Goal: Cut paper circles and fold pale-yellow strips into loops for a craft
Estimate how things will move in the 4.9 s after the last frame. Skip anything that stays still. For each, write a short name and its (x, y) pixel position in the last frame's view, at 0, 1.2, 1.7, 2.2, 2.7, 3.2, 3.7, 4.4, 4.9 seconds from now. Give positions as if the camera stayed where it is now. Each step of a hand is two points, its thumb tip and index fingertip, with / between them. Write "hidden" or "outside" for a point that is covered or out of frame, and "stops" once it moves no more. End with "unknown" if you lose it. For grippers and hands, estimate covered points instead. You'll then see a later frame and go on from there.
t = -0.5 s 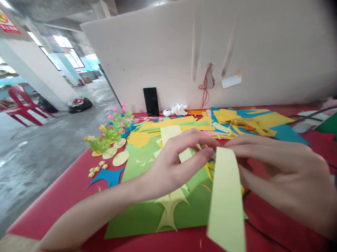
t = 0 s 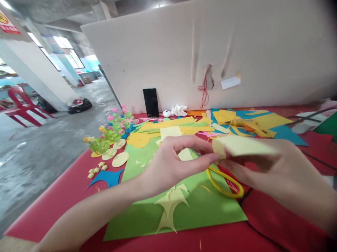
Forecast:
pale-yellow paper strip: (240, 146) (191, 136) (192, 137) (204, 144) (228, 123) (236, 116) (228, 125) (234, 131) (226, 126)
left hand: (218, 158)/(220, 157) (217, 150)/(221, 156) (216, 151)/(219, 153) (220, 157)/(219, 158) (223, 160)/(223, 161) (219, 155)/(226, 153) (222, 163)/(219, 142) (221, 168)/(214, 188) (217, 158)/(214, 187)
right hand: (220, 162)/(227, 171) (231, 157)/(226, 160) unknown

